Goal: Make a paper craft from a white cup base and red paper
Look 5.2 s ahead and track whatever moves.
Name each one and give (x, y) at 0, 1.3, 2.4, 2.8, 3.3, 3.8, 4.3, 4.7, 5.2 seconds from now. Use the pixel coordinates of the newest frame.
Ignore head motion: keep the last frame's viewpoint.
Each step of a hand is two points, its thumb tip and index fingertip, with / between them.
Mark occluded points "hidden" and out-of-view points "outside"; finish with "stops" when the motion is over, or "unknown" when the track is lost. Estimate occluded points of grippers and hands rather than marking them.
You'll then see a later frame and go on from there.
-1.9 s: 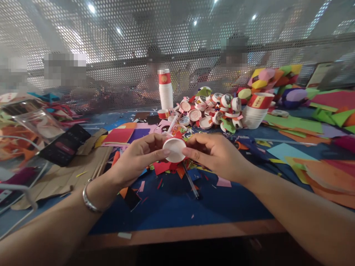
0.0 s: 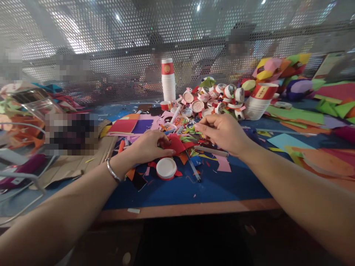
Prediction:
orange paper scrap: (130, 174) (130, 174) (127, 171) (144, 130) (152, 137) stops
left hand: (176, 153)/(169, 147) (150, 168)/(147, 146) (140, 163)/(130, 160) (141, 137)/(139, 135) (117, 176)/(128, 166) (124, 181)/(122, 171) (121, 173)/(118, 173) (134, 161)/(132, 159) (126, 179)/(125, 180)
right hand: (193, 125)/(202, 134) (188, 143)/(195, 148) (188, 143)/(195, 148) (188, 142)/(195, 147) (190, 143)/(195, 148) stops

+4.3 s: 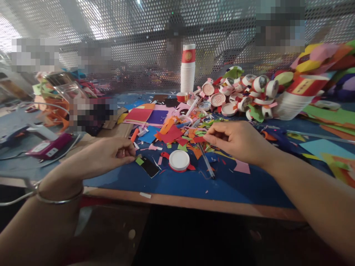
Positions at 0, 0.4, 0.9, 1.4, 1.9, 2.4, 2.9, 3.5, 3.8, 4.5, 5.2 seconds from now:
white cup base with red paper: (179, 161) (179, 161) (179, 161) (179, 161) (179, 161) (179, 161) (179, 161) (193, 136) (204, 139) (198, 139) (194, 125)
left hand: (134, 158)/(132, 157) (148, 148)/(146, 146) (139, 164)/(137, 164) (137, 162)/(137, 162) (190, 143)/(185, 127) (197, 141)/(193, 129) (171, 150)/(168, 154) (184, 126)/(185, 129) (187, 132)/(194, 132) (195, 122)/(190, 136) (191, 132)/(185, 128)
right hand: (205, 138)/(211, 144) (205, 138)/(211, 144) (204, 138)/(212, 144) (204, 138)/(211, 145) (203, 133)/(207, 138) (200, 139)/(206, 142) (196, 149)/(204, 154) (203, 124)/(209, 143) (203, 128)/(205, 147) (198, 137)/(202, 142) (264, 129)/(271, 133)

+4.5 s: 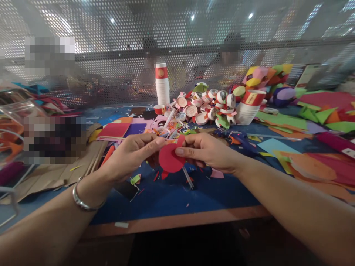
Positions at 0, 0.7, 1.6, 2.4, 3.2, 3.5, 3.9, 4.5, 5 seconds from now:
white cup base with red paper: (171, 157) (168, 142) (158, 133) (162, 142) (166, 141) stops
blue hot glue gun: (242, 141) (242, 140) (269, 137) (255, 124) (210, 126) (212, 129) stops
left hand: (168, 140)/(166, 153) (167, 148)/(162, 144) (156, 142)/(158, 141) (165, 143)/(158, 142) (165, 139)/(160, 143) stops
right hand: (172, 154)/(179, 157) (230, 138)/(236, 140) (260, 132)/(260, 134) (241, 110)/(242, 117) (202, 139)/(197, 140) (202, 141)/(196, 143) (203, 142)/(197, 143) (204, 142)/(201, 146) (203, 142)/(200, 147)

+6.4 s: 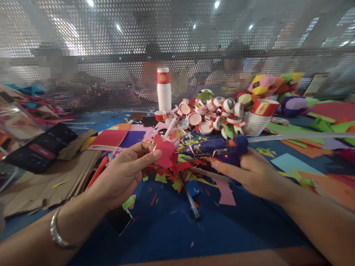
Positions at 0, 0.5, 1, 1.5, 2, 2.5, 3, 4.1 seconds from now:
white cup base with red paper: (166, 154) (166, 154) (165, 153) (162, 147) (155, 140) (150, 136) (149, 138) (150, 141)
blue hot glue gun: (224, 150) (224, 150) (223, 149) (236, 139) (237, 146) (243, 163) stops
small green paper piece: (129, 202) (129, 202) (129, 202) (129, 202) (129, 202) (129, 202) (132, 208) (149, 175)
left hand: (162, 151)/(157, 152) (163, 151)/(157, 151) (163, 153)/(154, 152) (156, 146)/(152, 150) (148, 140)/(143, 145) (143, 134)/(138, 141) (144, 136)/(138, 141) (149, 143)/(141, 145)
right hand: (212, 161)/(207, 162) (212, 161)/(207, 163) (210, 159)/(204, 159) (221, 145)/(237, 158) (234, 151)/(258, 163) (150, 202)/(152, 202) (138, 202)/(137, 202) (152, 177)/(150, 170)

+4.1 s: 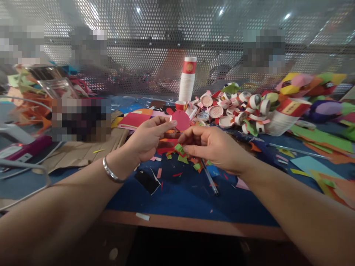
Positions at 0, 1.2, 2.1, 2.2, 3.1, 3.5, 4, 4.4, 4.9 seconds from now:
white cup base with red paper: (180, 121) (181, 121) (179, 120) (179, 119) (181, 121) (182, 121) (182, 125) (184, 129) (185, 130)
small green paper piece: (179, 149) (183, 134) (182, 139) (182, 139) (184, 140) (190, 129) (196, 127) (194, 133) hidden
left hand: (179, 123)/(172, 124) (177, 123)/(172, 124) (173, 122)/(170, 123) (173, 121)/(169, 123) (174, 123)/(172, 125) (176, 121)/(174, 123) (179, 120)/(178, 122) (183, 126)/(181, 127) (184, 127)/(180, 126)
right hand: (182, 150)/(180, 145) (184, 139)/(186, 137) (184, 141)/(183, 139) (184, 142)/(183, 141) (182, 144)/(184, 141) (191, 129)/(193, 130) (198, 128)/(200, 128) (193, 133)/(196, 133) (192, 134)/(197, 132)

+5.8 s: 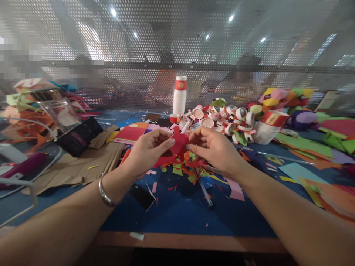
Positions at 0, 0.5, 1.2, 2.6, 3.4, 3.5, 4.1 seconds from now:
white cup base with red paper: (178, 144) (172, 136) (165, 130) (167, 138) (166, 138) (166, 138) (165, 135)
small green paper piece: hidden (182, 139) (175, 130) (176, 139) stops
small green paper piece: hidden (165, 170) (165, 170) (176, 152) (177, 153) (177, 153) hidden
left hand: (177, 140)/(174, 140) (167, 132)/(167, 133) (160, 127)/(159, 129) (162, 135)/(165, 139) (163, 134)/(166, 138) (163, 134)/(165, 139) (162, 131)/(161, 135)
right hand: (186, 148)/(191, 143) (188, 141)/(195, 137) (166, 175)/(168, 170) (177, 148)/(182, 153) (174, 148)/(180, 153) (175, 148)/(179, 152) (183, 168)/(184, 170)

